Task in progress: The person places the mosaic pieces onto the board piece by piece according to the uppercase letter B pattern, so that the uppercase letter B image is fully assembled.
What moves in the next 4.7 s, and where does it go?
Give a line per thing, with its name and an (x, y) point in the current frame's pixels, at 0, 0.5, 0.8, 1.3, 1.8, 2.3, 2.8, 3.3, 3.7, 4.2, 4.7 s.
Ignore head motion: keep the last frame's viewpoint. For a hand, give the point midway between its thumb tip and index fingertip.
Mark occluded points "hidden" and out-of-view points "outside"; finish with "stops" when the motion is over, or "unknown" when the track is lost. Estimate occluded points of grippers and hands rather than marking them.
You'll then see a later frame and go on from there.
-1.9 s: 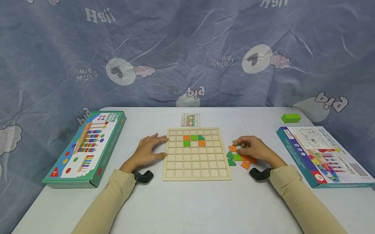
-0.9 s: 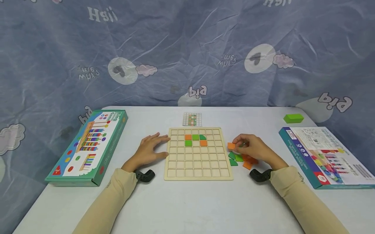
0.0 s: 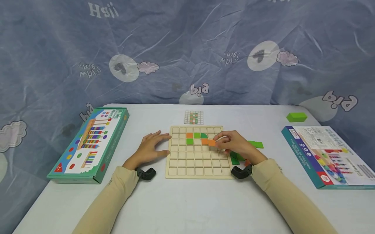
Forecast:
orange square tile: (212, 143) (201, 143) (195, 142) (191, 145) (190, 148) stops
right hand: (219, 143) (208, 143) (202, 143) (198, 145) (196, 148) (196, 148) (202, 140) (219, 129) (238, 128) (248, 137) (248, 142)

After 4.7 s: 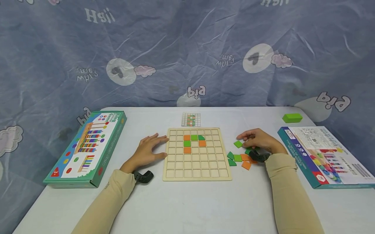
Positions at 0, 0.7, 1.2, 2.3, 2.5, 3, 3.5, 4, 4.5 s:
light green square tile: (238, 144) (236, 142) (233, 138) (215, 135) (211, 136) (202, 140) (196, 146) (195, 149) (195, 150)
right hand: (244, 143) (243, 143) (240, 139) (223, 135) (219, 136) (209, 140) (203, 146) (201, 149) (202, 150)

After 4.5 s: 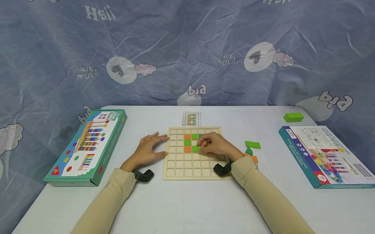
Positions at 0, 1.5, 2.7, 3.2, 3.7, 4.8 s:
dark green quarter-circle tile: hidden (231, 154) (231, 152) (221, 150) (211, 148) (203, 149)
right hand: (202, 149) (233, 153) (235, 149) (227, 148) (217, 145) (209, 146)

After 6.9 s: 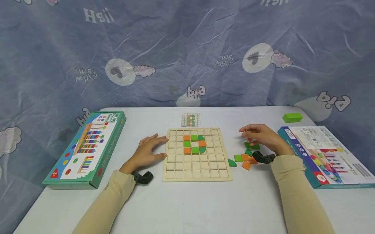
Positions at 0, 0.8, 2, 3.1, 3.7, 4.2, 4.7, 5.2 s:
light green square tile: (248, 145) (248, 144) (237, 135) (208, 136) (193, 144) (189, 152) (187, 157) (187, 158)
right hand: (245, 133) (255, 146) (243, 136) (214, 137) (200, 146) (196, 153) (195, 158) (195, 158)

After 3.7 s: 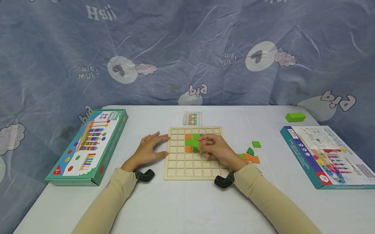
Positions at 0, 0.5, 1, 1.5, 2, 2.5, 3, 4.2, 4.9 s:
light green square tile: (195, 143) (191, 151) (189, 156) stops
orange square tile: (248, 162) (248, 162) (248, 162) (248, 162) (248, 162) (248, 162) (248, 162) (245, 166) (233, 162)
right hand: (202, 145) (197, 152) (196, 157) (196, 157) (205, 151) (232, 153) (250, 161) (251, 168) (240, 163)

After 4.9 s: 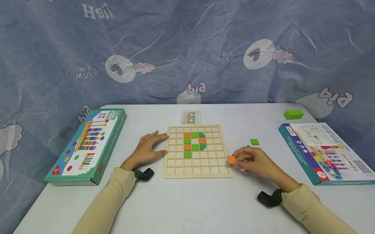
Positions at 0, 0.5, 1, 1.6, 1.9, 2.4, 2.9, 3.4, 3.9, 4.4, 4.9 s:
orange square tile: (231, 160) (219, 156) (207, 152) (198, 149) (196, 152) stops
right hand: (239, 161) (225, 157) (214, 152) (205, 150) (203, 152) (202, 154) (203, 154) (210, 148) (229, 140) (246, 141) (253, 146)

